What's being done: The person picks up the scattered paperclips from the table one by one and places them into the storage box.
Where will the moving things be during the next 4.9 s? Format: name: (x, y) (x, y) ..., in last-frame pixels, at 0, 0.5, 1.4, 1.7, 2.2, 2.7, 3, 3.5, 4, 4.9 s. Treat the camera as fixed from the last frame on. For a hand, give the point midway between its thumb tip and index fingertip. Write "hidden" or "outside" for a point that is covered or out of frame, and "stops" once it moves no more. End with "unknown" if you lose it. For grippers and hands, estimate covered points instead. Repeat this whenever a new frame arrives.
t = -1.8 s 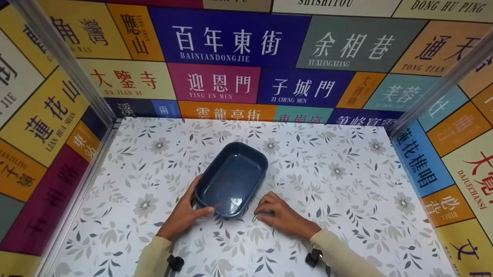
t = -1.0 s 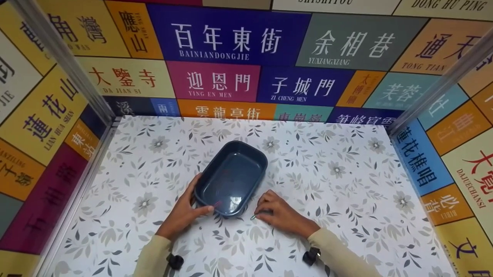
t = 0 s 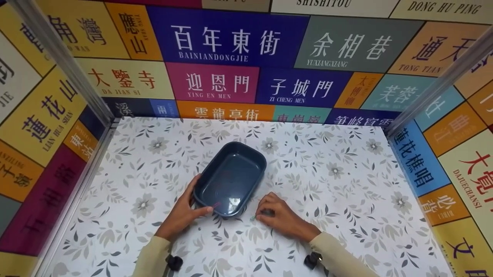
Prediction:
green paperclip: (255, 217) (259, 215) (265, 202) (264, 199) (260, 198) (256, 197) (252, 195) (249, 192) (248, 189) (242, 185)
right hand: (262, 212) (266, 209) (271, 198) (270, 195) (267, 194) (262, 193) (259, 190) (256, 187) (254, 182) (249, 178)

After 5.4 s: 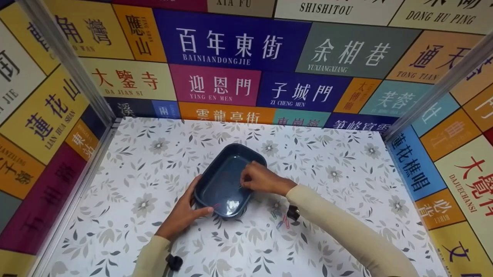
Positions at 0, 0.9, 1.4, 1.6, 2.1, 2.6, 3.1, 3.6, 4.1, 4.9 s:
green paperclip: (240, 187) (235, 183) (235, 179) (235, 178) (237, 176) (234, 173) hidden hidden hidden hidden
right hand: (247, 181) (241, 177) (241, 173) (241, 171) (242, 170) (239, 167) (243, 162) (253, 161) (267, 174) (277, 200)

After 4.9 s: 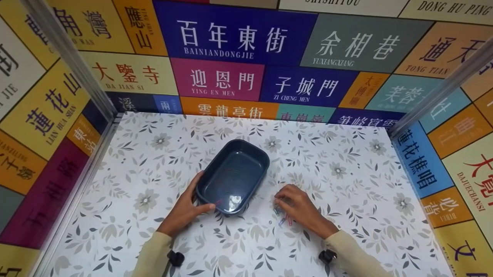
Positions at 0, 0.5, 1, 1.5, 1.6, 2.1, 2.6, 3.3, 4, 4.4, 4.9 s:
light blue paperclip: (280, 211) (280, 211) (280, 211) (279, 211) (280, 211) (280, 212) (280, 212) (276, 203) (266, 193) (258, 188) (248, 185)
right hand: (280, 197) (283, 204) (285, 207) (285, 207) (285, 207) (286, 207) (285, 207) (281, 198) (271, 188) (266, 184) (255, 182)

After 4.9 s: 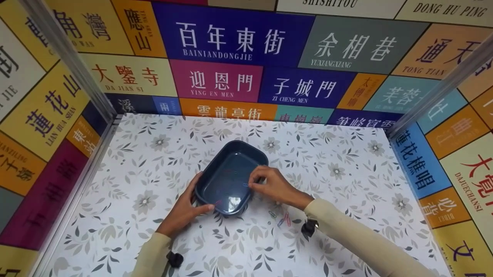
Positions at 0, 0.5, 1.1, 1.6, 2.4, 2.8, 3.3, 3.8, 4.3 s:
light blue paperclip: (246, 185) (238, 185) (232, 190) (229, 193) (226, 194) (226, 193) hidden hidden hidden
right hand: (254, 182) (246, 181) (240, 187) (237, 188) (233, 187) (232, 187) (235, 179) (251, 179) (263, 192)

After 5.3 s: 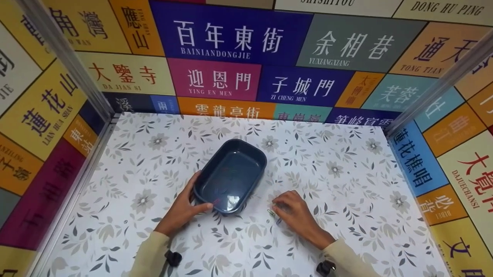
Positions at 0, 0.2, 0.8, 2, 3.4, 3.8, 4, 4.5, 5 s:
green paperclip: (272, 213) (272, 213) (271, 213) (269, 213) (270, 197) (268, 193) (265, 190) (261, 188) (258, 183)
right hand: (277, 201) (280, 203) (277, 208) (275, 209) (277, 194) (274, 189) (271, 187) (267, 184) (265, 179)

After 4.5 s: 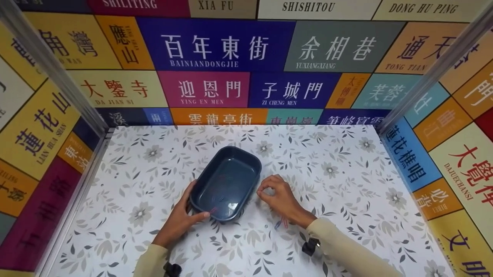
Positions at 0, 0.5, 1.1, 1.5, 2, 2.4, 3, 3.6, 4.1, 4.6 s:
green paperclip: (257, 193) (254, 189) (248, 185) (243, 183) (240, 180) (237, 179) (231, 178) (224, 178) (219, 180) (219, 180)
right hand: (263, 189) (260, 184) (254, 181) (249, 179) (247, 176) (244, 175) (237, 172) (230, 173) (226, 175) (225, 174)

